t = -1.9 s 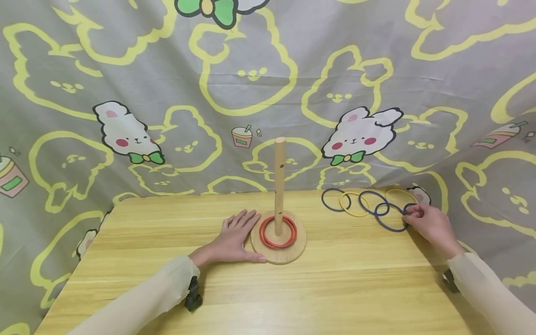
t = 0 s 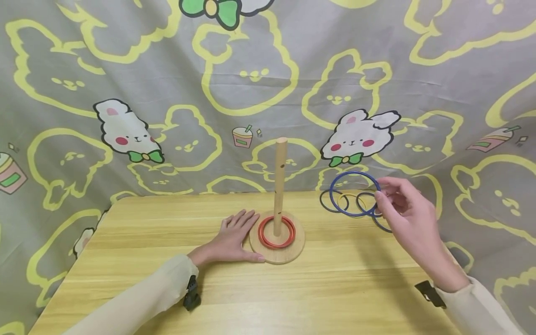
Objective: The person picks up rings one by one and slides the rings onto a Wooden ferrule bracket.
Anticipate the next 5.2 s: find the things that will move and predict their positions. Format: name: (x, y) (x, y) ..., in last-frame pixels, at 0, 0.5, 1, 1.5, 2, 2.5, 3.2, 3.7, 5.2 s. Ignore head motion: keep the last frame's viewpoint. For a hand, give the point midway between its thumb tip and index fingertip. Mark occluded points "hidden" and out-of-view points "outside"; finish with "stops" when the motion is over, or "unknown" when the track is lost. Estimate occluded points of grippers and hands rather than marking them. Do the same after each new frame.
blue plastic ring: (355, 195) (338, 179) (317, 166) (293, 156) (282, 174) (278, 199) (277, 219) (277, 224) (276, 229)
right hand: (378, 190) (362, 173) (341, 158) (315, 151) (302, 168) (295, 192) (291, 211) (290, 217) (314, 218)

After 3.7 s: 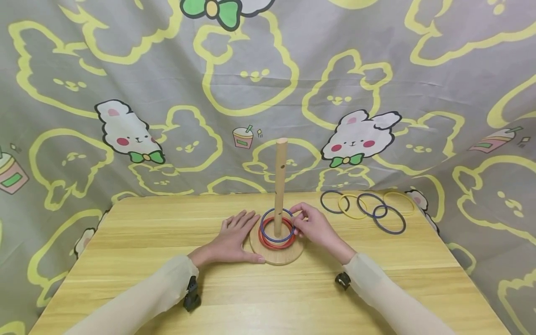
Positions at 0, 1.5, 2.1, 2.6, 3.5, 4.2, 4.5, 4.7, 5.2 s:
blue plastic ring: (389, 220) (389, 220) (389, 220) (389, 220) (389, 220) (390, 227) (388, 229) (384, 236) (368, 243)
right hand: (290, 218) (314, 219) (353, 216) (394, 214) (410, 225) (411, 234) (408, 236) (402, 237) (386, 238)

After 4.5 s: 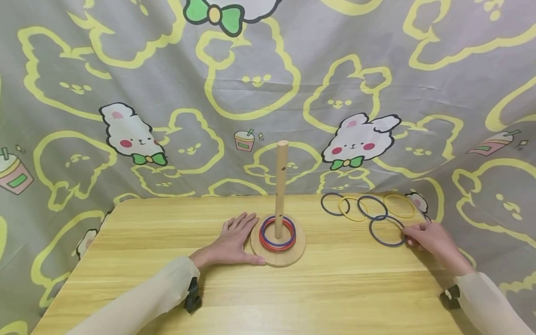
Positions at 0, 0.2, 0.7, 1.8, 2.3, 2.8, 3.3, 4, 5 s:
blue plastic ring: (388, 231) (384, 238) (368, 245) (332, 212) (316, 182) (292, 157) (288, 170) (283, 207) (279, 231)
right hand: (408, 238) (402, 239) (386, 240) (352, 206) (338, 175) (317, 152) (309, 167) (301, 203) (296, 226)

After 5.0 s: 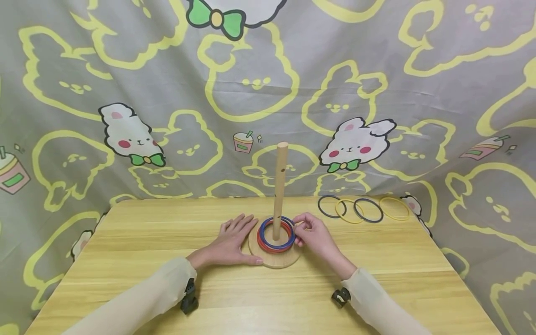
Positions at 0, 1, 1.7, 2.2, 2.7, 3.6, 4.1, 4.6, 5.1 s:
blue plastic ring: (368, 210) (368, 210) (368, 210) (368, 209) (369, 209) (376, 203) (359, 205) (338, 201) (312, 188)
right hand: (294, 227) (315, 229) (360, 213) (360, 213) (362, 212) (385, 200) (378, 201) (359, 193) (334, 176)

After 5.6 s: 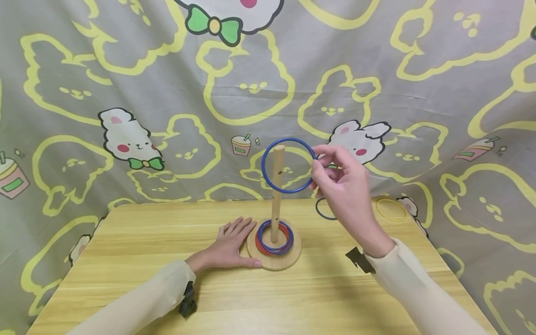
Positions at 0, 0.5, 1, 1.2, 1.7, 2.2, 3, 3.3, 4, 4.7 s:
blue plastic ring: (290, 166) (283, 172) (281, 193) (280, 200) (277, 216) (276, 227) (275, 232) stops
right hand: (312, 158) (305, 167) (298, 189) (298, 197) (294, 211) (291, 221) (288, 227) (289, 228) (295, 225) (328, 218)

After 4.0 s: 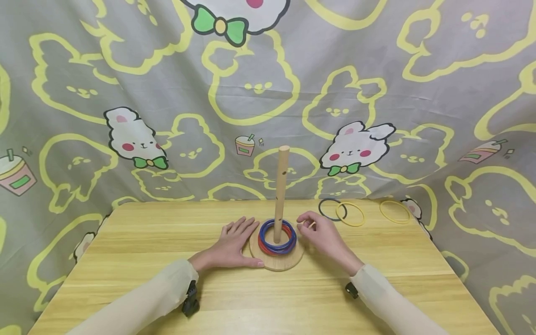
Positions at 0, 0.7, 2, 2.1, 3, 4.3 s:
yellow plastic ring: (350, 215) (350, 215) (351, 216) (352, 215) (360, 219) (323, 194)
right hand: (298, 225) (332, 219) (351, 225) (350, 224) (368, 212) (343, 184)

